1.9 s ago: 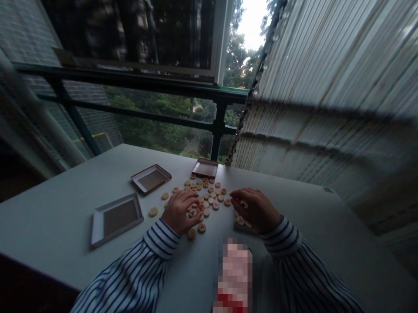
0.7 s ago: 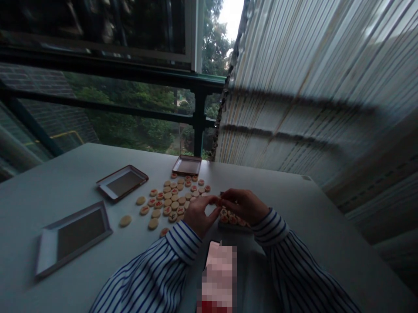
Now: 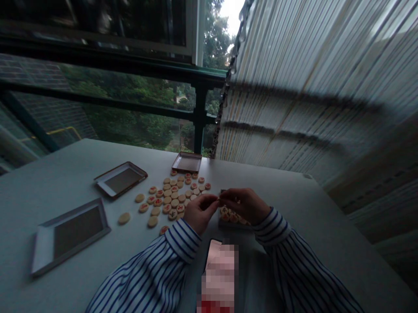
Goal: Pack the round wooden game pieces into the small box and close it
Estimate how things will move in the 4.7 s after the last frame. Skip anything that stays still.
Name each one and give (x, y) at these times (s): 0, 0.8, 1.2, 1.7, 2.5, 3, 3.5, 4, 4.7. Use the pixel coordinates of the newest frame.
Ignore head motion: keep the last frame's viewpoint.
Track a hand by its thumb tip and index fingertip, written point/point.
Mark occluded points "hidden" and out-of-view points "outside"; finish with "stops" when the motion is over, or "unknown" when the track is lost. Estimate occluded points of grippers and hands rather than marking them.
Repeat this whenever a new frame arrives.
round wooden game piece: (219, 200) (219, 201) (218, 201) (218, 201) (225, 206) (224, 208) (224, 208) (224, 208) hidden
right hand: (222, 202)/(219, 201) (223, 201)/(218, 201) (222, 200)/(219, 197) (219, 205)/(217, 198) (227, 207)/(225, 205) (226, 208)/(227, 208) (226, 209)/(225, 208) (227, 209)/(226, 211) (230, 206)/(227, 204)

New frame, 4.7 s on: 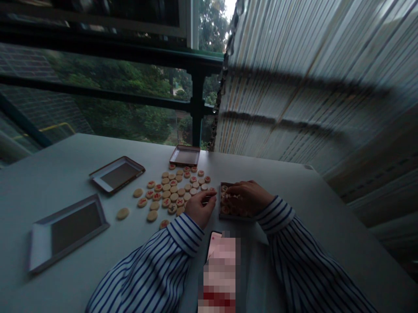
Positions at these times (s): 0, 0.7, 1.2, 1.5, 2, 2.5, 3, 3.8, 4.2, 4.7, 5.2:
left hand: (216, 198)/(217, 193) (221, 204)/(224, 200) (189, 185)/(187, 181) (150, 173)/(150, 168) (157, 168)/(159, 166) (156, 175)/(157, 173) (158, 185)/(160, 183) (167, 203)/(167, 199) stops
right hand: (230, 198)/(227, 197) (240, 179)/(235, 176) (237, 180)/(232, 176) (233, 183)/(229, 179) (230, 183)/(225, 179) (220, 175)/(214, 171) (195, 190)/(192, 189) (183, 205)/(180, 199) (181, 208)/(179, 202) stops

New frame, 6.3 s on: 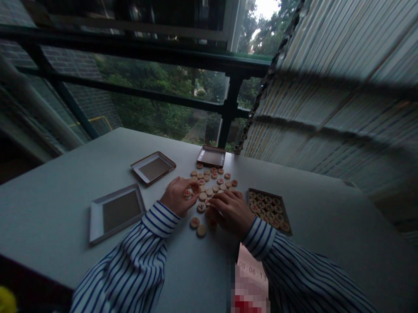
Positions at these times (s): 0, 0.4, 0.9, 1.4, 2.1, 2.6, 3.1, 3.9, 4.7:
round wooden game piece: (196, 188) (201, 188) (212, 191) (239, 194) (263, 202) (263, 201) (262, 200) (267, 201) (266, 208)
left hand: (197, 194)/(198, 187) (203, 194)/(205, 186) (215, 197)/(213, 187) (244, 200)/(238, 189) (269, 209)/(263, 202) (263, 201)/(258, 197) (262, 201)/(257, 197) (250, 202)/(251, 196) (251, 207)/(255, 202)
right hand: (211, 209)/(209, 204) (217, 202)/(213, 197) (243, 193)/(237, 187) (265, 197)/(258, 190) (276, 196)/(269, 193) (266, 202)/(260, 199) (262, 206)/(258, 200) (268, 203)/(264, 200) (267, 210)/(264, 209)

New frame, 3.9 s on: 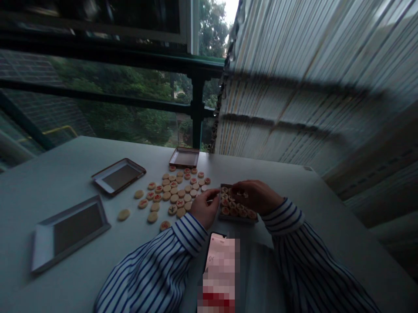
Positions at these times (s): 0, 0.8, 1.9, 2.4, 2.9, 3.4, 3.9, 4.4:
round wooden game piece: (233, 193) (234, 200) (234, 201) (234, 202) (234, 202) (235, 201) hidden hidden
left hand: (219, 196)/(221, 191) (221, 201)/(225, 196) (220, 203)/(225, 197) (220, 203)/(226, 197) (219, 203)/(225, 198) (220, 203)/(224, 198) (217, 199)/(222, 195) (208, 188)/(210, 182)
right hand: (234, 195)/(232, 193) (236, 202)/(235, 202) (237, 204)/(236, 205) (235, 204)/(236, 205) (235, 204)/(236, 204) (235, 204)/(235, 205) (239, 191)/(235, 190) (241, 182)/(236, 179)

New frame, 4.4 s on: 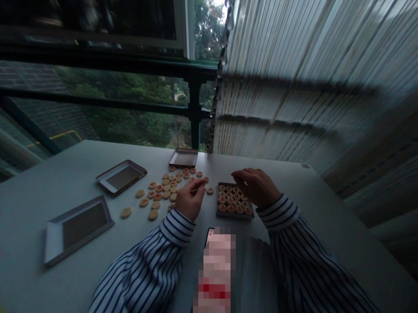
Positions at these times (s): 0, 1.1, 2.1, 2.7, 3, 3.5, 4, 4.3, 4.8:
round wooden game piece: (165, 222) (165, 222) (163, 222) (164, 218) (168, 215) (183, 206) (207, 192) (216, 188) (218, 189)
left hand: (205, 185)/(207, 180) (163, 223)/(171, 213) (164, 224)/(170, 215) (165, 222)/(169, 212) (168, 220)/(172, 208) (183, 212)/(187, 199) (206, 197)/(210, 186) (217, 193)/(221, 183) (218, 195)/(219, 184)
right hand: (236, 179)/(232, 177) (197, 220)/(192, 215) (197, 223)/(191, 217) (198, 220)/(193, 214) (202, 216)/(196, 210) (215, 200)/(213, 199) (229, 189)/(228, 190) (234, 187)/(234, 188) (232, 189)/(231, 189)

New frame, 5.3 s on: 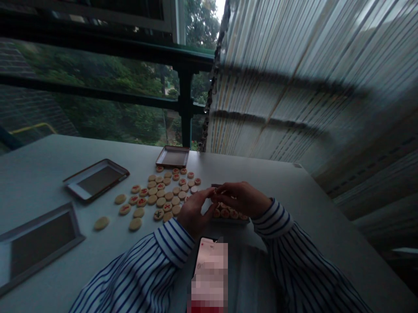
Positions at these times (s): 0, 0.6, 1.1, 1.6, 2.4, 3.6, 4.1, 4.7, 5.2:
round wooden game piece: (214, 194) (214, 195) (214, 195) (214, 195) (214, 196) (232, 202) (232, 203) (232, 203) hidden
left hand: (214, 203)/(214, 190) (214, 201)/(212, 192) (214, 202)/(211, 193) (215, 201)/(212, 193) (215, 197)/(212, 194) (212, 202)/(212, 198) stops
right hand: (217, 198)/(214, 196) (220, 199)/(215, 197) (220, 199)/(216, 198) (219, 199)/(215, 198) (216, 204)/(213, 197) (235, 205)/(234, 204) stops

